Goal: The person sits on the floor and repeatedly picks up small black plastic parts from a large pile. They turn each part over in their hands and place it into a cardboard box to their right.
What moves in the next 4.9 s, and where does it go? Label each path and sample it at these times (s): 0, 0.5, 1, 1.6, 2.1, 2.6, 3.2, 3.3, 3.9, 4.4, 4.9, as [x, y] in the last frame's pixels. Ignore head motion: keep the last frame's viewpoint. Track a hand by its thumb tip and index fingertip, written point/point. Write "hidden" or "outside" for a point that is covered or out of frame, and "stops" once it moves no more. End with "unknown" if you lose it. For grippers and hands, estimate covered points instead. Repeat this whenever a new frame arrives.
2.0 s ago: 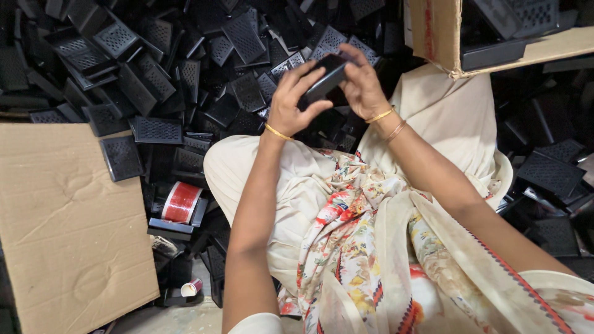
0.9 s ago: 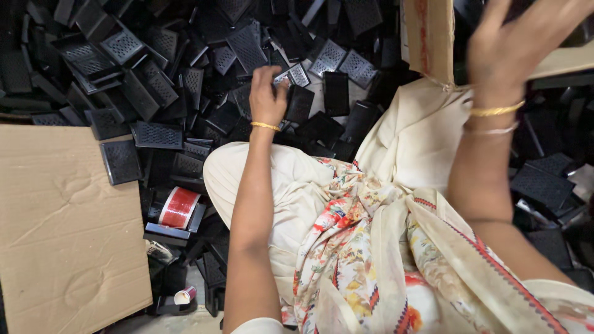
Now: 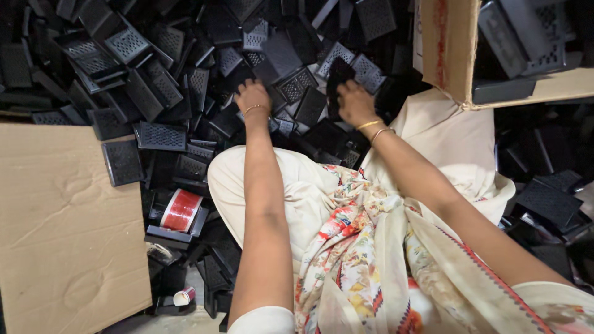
black plastic case: [339, 85] [350, 85] [358, 94] [352, 96] [333, 87] [338, 93] [338, 94] [338, 94] [345, 90] [335, 89] [338, 90]
left hand: [261, 83]/[257, 77] [262, 97]/[253, 89] [298, 75]/[303, 38] [291, 71]/[288, 58] [343, 114]/[331, 95] [331, 124]/[332, 89] [330, 126]/[333, 94] [329, 128]/[333, 95] [332, 110]/[336, 82] [339, 113]/[327, 86] [336, 120]/[331, 92]
right hand: [338, 100]/[336, 88] [330, 84]/[357, 74] [348, 102]/[368, 72] [377, 92]/[366, 59] [347, 103]/[345, 70] [356, 98]/[353, 60] [351, 110]/[354, 64] [350, 111]/[353, 65] [369, 75]/[350, 63] [354, 93]/[359, 56] [350, 105]/[351, 61]

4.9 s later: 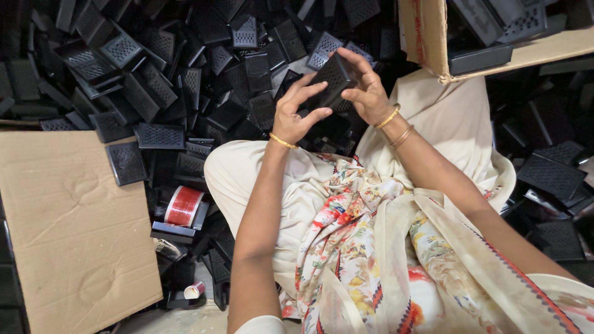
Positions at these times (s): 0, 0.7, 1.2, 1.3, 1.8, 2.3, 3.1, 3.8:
black plastic case: hidden hidden [298, 85] [294, 87] [346, 87] [355, 84] [321, 92] [319, 90]
left hand: [330, 112]/[323, 84] [320, 99]/[306, 71] [308, 89]/[298, 75] [310, 104]/[304, 85] [344, 108]/[341, 98] [196, 86]/[188, 82] [323, 119]/[315, 88] [317, 118]/[315, 87]
right hand: [343, 95]/[341, 52] [337, 85]/[337, 64] [475, 14]/outside [423, 42]/[442, 36] [348, 63]/[340, 61] [366, 53]/[350, 62] [339, 101]/[332, 59] [337, 103]/[333, 58]

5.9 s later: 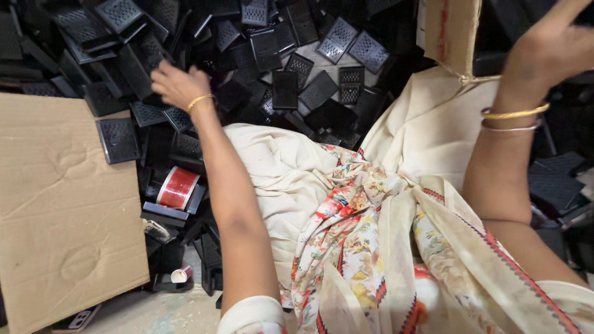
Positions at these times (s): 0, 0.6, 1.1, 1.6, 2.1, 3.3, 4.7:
black plastic case: [317, 90] [317, 90] [316, 109] [314, 115] [317, 80] [321, 88] [323, 87]
black perforated plastic cover: hidden hidden hidden [179, 49] [227, 71] stops
left hand: [192, 69]/[165, 60] [176, 57]/[150, 47] [163, 50]/[145, 69] [179, 60]/[146, 61] [296, 101]/[291, 69] [306, 122]/[314, 90] [314, 114]/[316, 88]
right hand: [536, 2]/outside [336, 111]/[326, 87] [321, 108]/[306, 84] [312, 122]/[315, 117] [335, 103]/[333, 64] [338, 107]/[334, 60] [338, 94]/[332, 65]

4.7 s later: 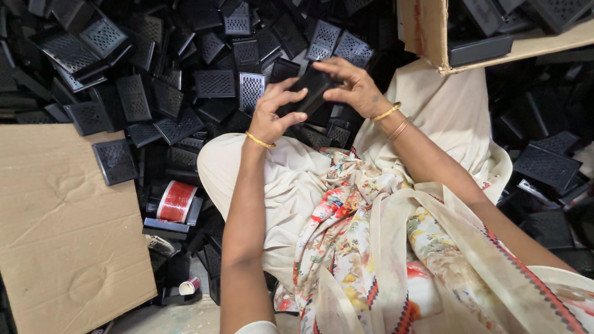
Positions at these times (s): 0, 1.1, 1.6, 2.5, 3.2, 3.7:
black plastic case: hidden hidden [301, 82] [311, 86] [314, 84] [309, 90]
left hand: [305, 117]/[304, 91] [187, 91]/[161, 86] [298, 114]/[293, 106] [303, 108]/[287, 94] [314, 116]/[312, 81] [310, 123]/[310, 88]
right hand: [326, 95]/[318, 67] [435, 15]/outside [309, 75]/[301, 51] [328, 98]/[322, 53] [323, 110]/[325, 51] [320, 116]/[318, 59]

